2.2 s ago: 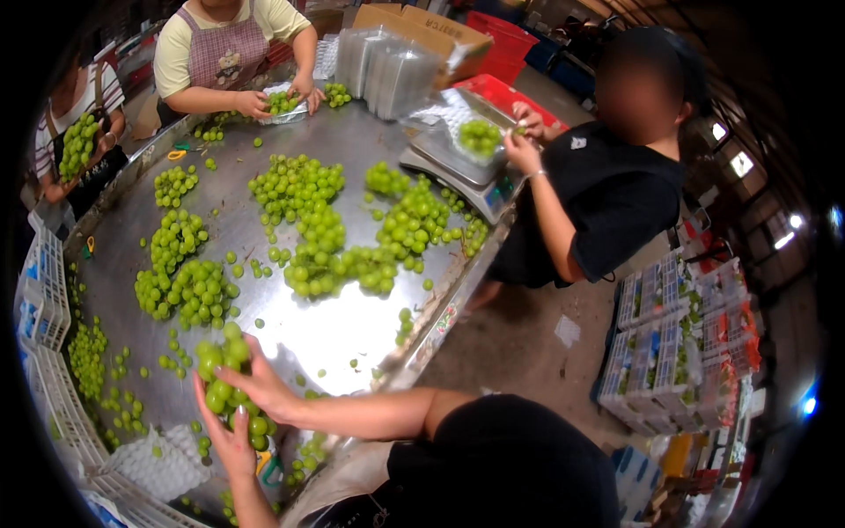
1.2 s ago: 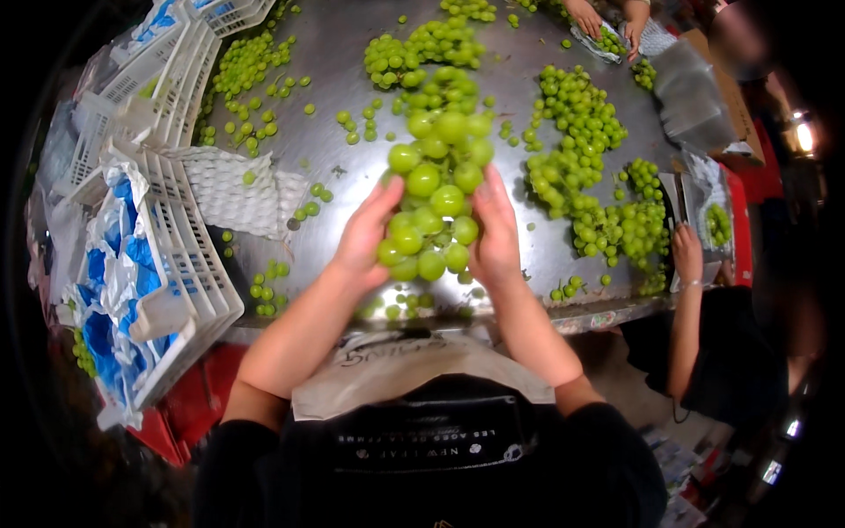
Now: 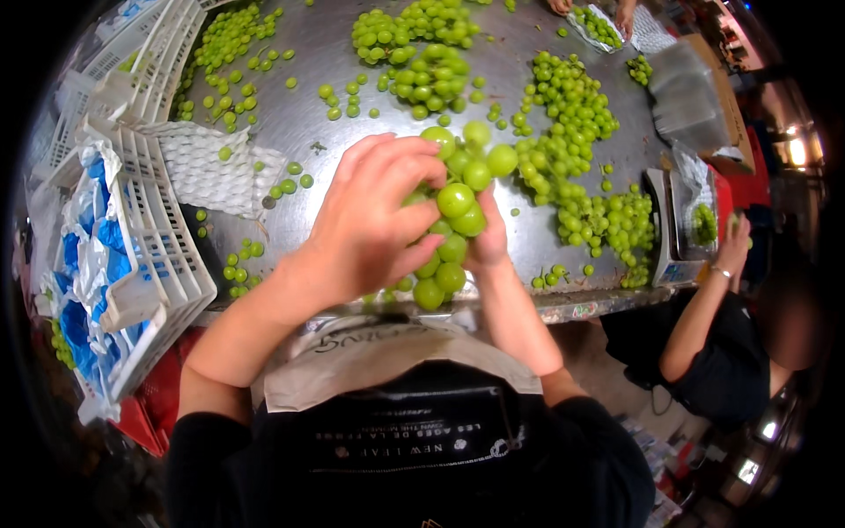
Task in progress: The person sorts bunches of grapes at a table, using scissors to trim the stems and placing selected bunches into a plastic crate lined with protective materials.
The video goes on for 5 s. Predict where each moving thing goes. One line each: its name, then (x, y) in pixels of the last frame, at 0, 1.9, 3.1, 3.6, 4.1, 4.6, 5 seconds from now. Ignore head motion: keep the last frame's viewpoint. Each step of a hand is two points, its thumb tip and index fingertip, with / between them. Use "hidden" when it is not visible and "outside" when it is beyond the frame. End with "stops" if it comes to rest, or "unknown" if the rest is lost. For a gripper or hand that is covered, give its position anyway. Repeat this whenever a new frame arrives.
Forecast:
bunch of green grapes: (453, 211) (378, 185) (462, 185) (451, 185) (444, 189) (467, 168) (472, 163)
left hand: (425, 237)/(423, 218) (333, 152)/(394, 145) (406, 208)/(396, 172) (436, 184)/(419, 167) (397, 165)/(392, 164) (421, 194)/(428, 173) (433, 230)/(430, 152)
right hand: (490, 176)/(440, 145) (438, 188)/(437, 140) (511, 153)/(441, 125) (499, 164)/(447, 137) (489, 173)/(441, 147) (521, 146)/(461, 116) (538, 144)/(472, 112)

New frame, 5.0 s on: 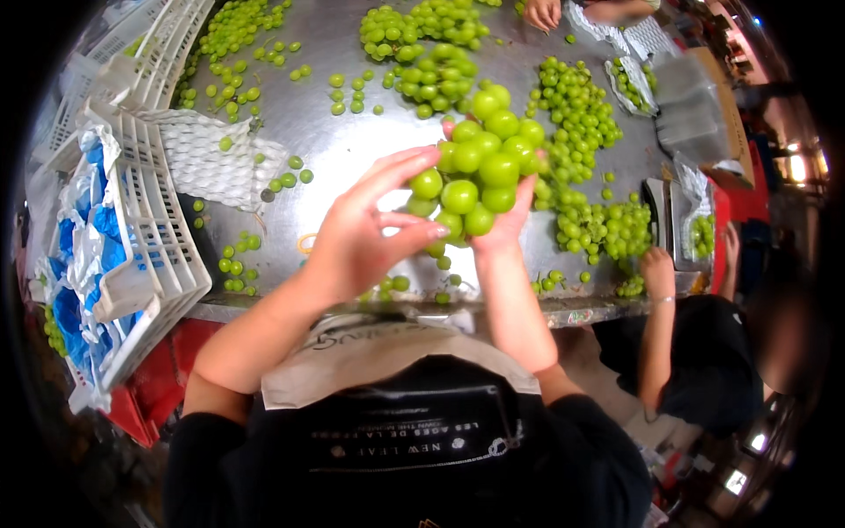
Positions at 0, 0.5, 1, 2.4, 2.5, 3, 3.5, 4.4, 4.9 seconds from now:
bunch of green grapes: (478, 165) (484, 171) (460, 177) (439, 184) (442, 185) (496, 185) (584, 198) hidden hidden
green and yellow scissors: (308, 243) (322, 254) (328, 258) (349, 214) (351, 216) (324, 209) (307, 210) (327, 207) (327, 207)
left hand: (436, 231)/(437, 152) (374, 222)/(375, 199) (318, 264)/(327, 239) (312, 239)/(354, 178) (313, 237)/(352, 182) (308, 235)/(320, 182) (296, 228)/(300, 198) (45, 306)/(38, 309) (41, 307)/(44, 308)
right hand: (544, 150)/(479, 113) (516, 152)/(481, 125) (521, 159)/(478, 141) (476, 184)/(457, 151) (478, 186)/(456, 152) (551, 176)/(525, 161) (629, 169)/(624, 172) (448, 158)/(465, 122) (250, 208)/(261, 148)

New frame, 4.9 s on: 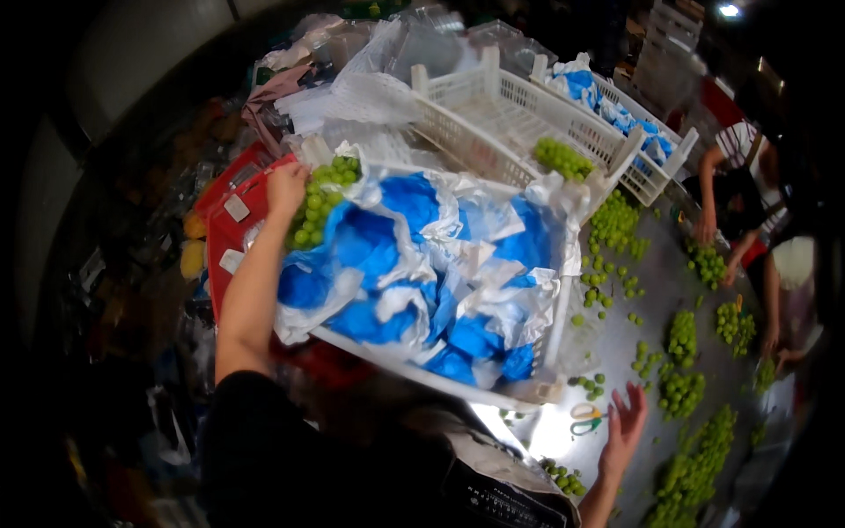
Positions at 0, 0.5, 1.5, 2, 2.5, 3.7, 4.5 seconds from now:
large bunch of green grapes: (314, 211) (441, 141) (680, 394) (630, 392) (634, 422) stops
small bunch of green grapes: (342, 169) (342, 169) (342, 169) (342, 169) (342, 169) (324, 171) (330, 187)
blue and white paper wrapper: (359, 238) (524, 185) (650, 488) (646, 508) (702, 370) (418, 271) hidden
blue and white paper wrapper: hidden hidden hidden hidden (364, 158) (387, 178) (403, 233)
left hand: (310, 164)/(308, 168) (429, 13)/(438, 19) (715, 370)/(711, 368) (632, 449)/(634, 445) (506, 150)/(519, 131) (320, 112)/(334, 118) (262, 104)/(278, 100)
right hand: (616, 411)/(641, 385) (613, 312)/(630, 250) (652, 514)/(660, 503) (638, 524)/(645, 513) (692, 417)/(705, 405) (386, 209)/(395, 166) (403, 240)/(389, 213)

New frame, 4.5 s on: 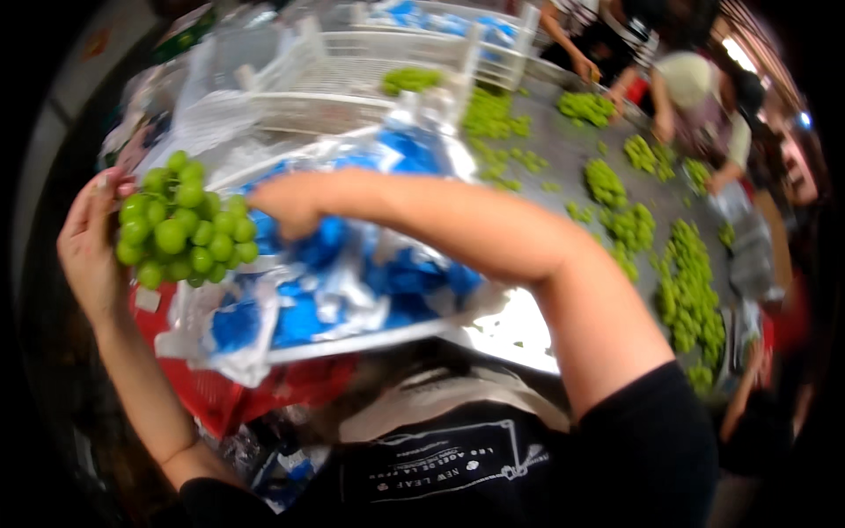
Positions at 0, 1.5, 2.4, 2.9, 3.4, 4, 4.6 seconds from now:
green and yellow scissors: (553, 288) (553, 288) (565, 322) (585, 320) (599, 309) (603, 317) (603, 314)
small bunch of green grapes: (185, 224) (544, 234) (537, 238) stops
left hand: (95, 191)/(108, 178) (550, 261)/(551, 256) (561, 337)/(560, 318) (591, 331)/(586, 314) (607, 308)/(600, 308) (611, 312)/(602, 322) (612, 303)/(602, 316)
right hand: (282, 236)/(258, 220) (620, 286)/(627, 271) (608, 316)/(606, 297) (606, 286)/(605, 270) (604, 302)/(608, 289) (604, 315)/(608, 304) (603, 314)/(609, 304)

